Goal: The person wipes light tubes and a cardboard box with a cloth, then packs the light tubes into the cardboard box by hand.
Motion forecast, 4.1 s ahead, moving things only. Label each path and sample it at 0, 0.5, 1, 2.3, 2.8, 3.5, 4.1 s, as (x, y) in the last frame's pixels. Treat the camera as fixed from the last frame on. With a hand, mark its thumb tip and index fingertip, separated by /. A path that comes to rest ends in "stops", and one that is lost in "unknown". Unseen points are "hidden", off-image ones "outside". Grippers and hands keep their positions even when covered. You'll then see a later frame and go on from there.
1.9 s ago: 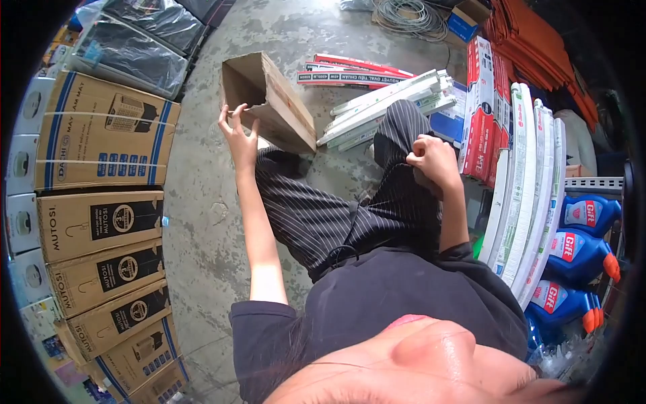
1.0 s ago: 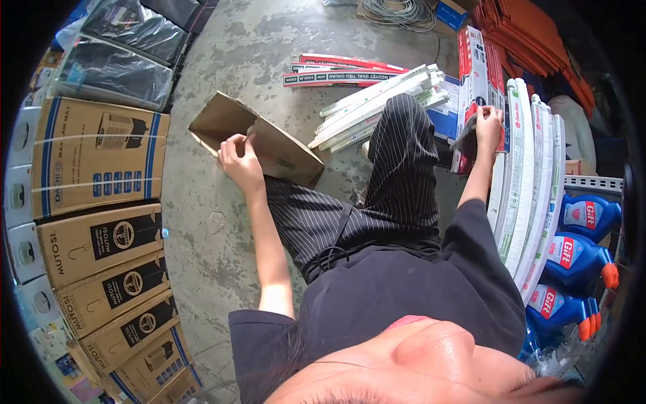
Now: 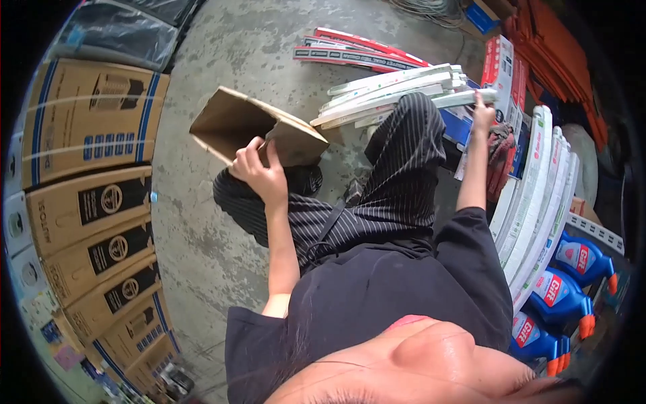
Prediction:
tall open cardboard box: (257, 129) (233, 137) (221, 146) (262, 159) (260, 165) (268, 160) (264, 159)
light tube in white sleeve: (429, 107) (409, 48) (353, 96) (343, 74) (274, 141) (286, 137) (276, 130)
left hand: (272, 142)/(262, 142) (270, 146)/(255, 142) (260, 157)/(215, 152) (305, 195)/(298, 184) (303, 197)/(304, 186) (311, 193)/(313, 182) (307, 192)/(307, 178)
right hand: (476, 90)/(477, 93) (516, 57)/(508, 52) (466, 72)/(457, 70) unknown

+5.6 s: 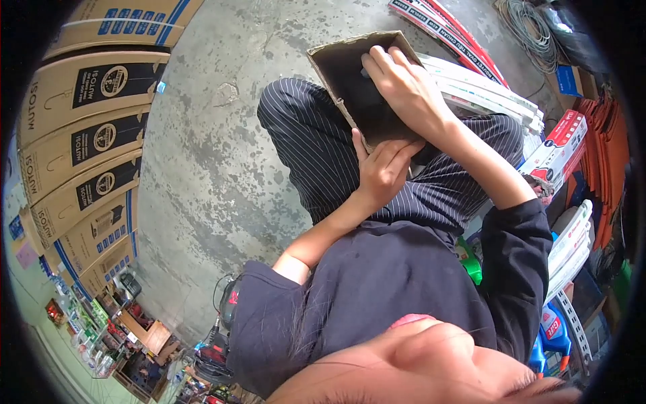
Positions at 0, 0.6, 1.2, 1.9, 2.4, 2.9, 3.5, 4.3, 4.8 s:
tall open cardboard box: (365, 91) (365, 77) (401, 63) (426, 85) (419, 86) (409, 82) (388, 86) (382, 88) (367, 90)
light tube in white sleeve: (367, 69) (377, 48) (378, 103) (378, 103) (378, 103) (378, 103) (378, 103) (378, 103) (367, 96)
light tube in white sleeve: hidden hidden hidden (482, 103) (520, 123) (613, 182) (562, 121) (500, 150) (412, 128)
left hand: (405, 154)/(419, 143) (399, 136)/(409, 130) (421, 127)/(436, 114) (434, 145)/(454, 138) (433, 146)/(450, 138) (427, 145)/(442, 136) (410, 152)/(426, 145) (419, 161)/(422, 147) (367, 138)/(361, 111)
right hand: (382, 79)/(378, 64) (374, 61)/(373, 52) (533, 84)/(538, 76) (528, 121)/(529, 122) (564, 141)/(564, 150) unknown

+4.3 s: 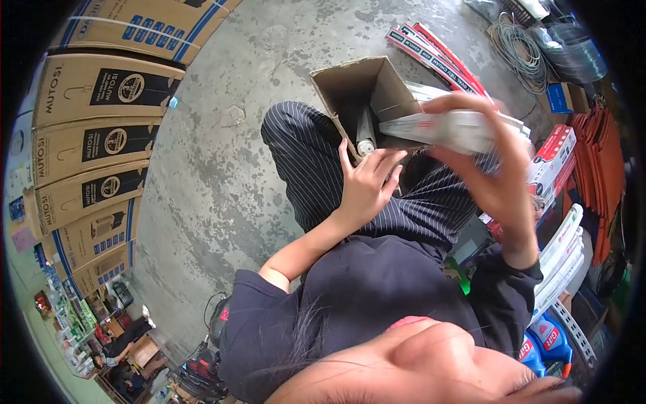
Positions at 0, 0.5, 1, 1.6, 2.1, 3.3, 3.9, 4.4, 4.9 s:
tall open cardboard box: (365, 106) (355, 110) (361, 107) (385, 112) (392, 109) (369, 101) (345, 78) (340, 88) (378, 99)
light tube in white sleeve: (364, 134) (360, 121) (365, 106) (378, 129) (370, 123) (383, 114) (383, 62) (383, 69) (418, 107)
light tube in white sleeve: (444, 129) (391, 139) (397, 143) (410, 148) (408, 139) (405, 130) (381, 85) (377, 96) hidden
pair of sleeved light tubes: hidden hidden hidden hidden (459, 125) (462, 110) outside (505, 36) (396, 58)
left hand: (398, 169)/(401, 156) (354, 152)/(349, 128) (386, 113)/(375, 96) (422, 144)/(407, 115) (423, 145)/(408, 108) (420, 135)/(393, 100) (395, 80)/(360, 59) (392, 93)/(353, 88) (428, 139)/(392, 113)
right hand: (445, 153)/(452, 106) (397, 153)/(392, 126) (405, 167)/(408, 140) (520, 143)/(529, 139) (496, 153)/(507, 134) (525, 135)/(524, 123) unknown

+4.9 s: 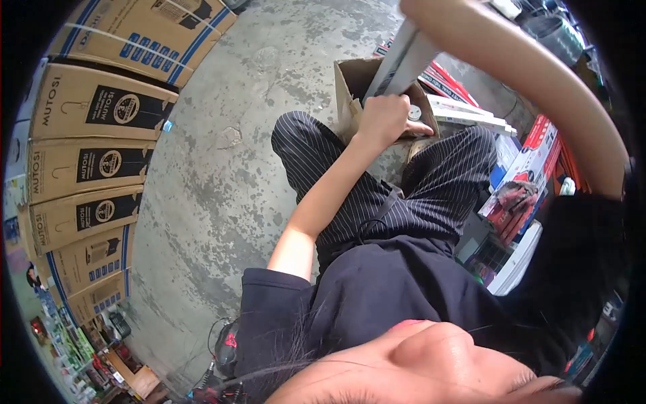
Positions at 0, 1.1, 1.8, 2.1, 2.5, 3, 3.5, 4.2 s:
tall open cardboard box: (384, 101) (358, 99) (356, 98) (363, 94) (380, 91) (394, 89) (383, 88) (352, 90)
light tube in white sleeve: (413, 112) (390, 107) (384, 101) (387, 97) (384, 91) (392, 88) (391, 90) (382, 95)
pair of sleeved light tubes: (402, 61) (337, 92) (333, 86) (337, 82) (338, 76) (343, 73) (341, 74) (324, 82)
pair of sleeved light tubes: (469, 117) (469, 117) (469, 117) (469, 117) (469, 117) (468, 100) (489, 80) (433, 63)
left hand: (431, 133)/(396, 113) (392, 102)/(384, 95) (384, 94)/(374, 90) (387, 91)/(376, 87) (381, 83)/(374, 81) (392, 81)/(380, 77) (391, 82)/(381, 80) (382, 87)/(371, 85)
right hand: (446, 10)/outside (440, 104)/(435, 98) (410, 192)/(411, 185) (407, 208)/(403, 205) (491, 107)/(490, 104) (493, 125)/(502, 122) (494, 92)/(501, 87) (419, 58)/(425, 47)

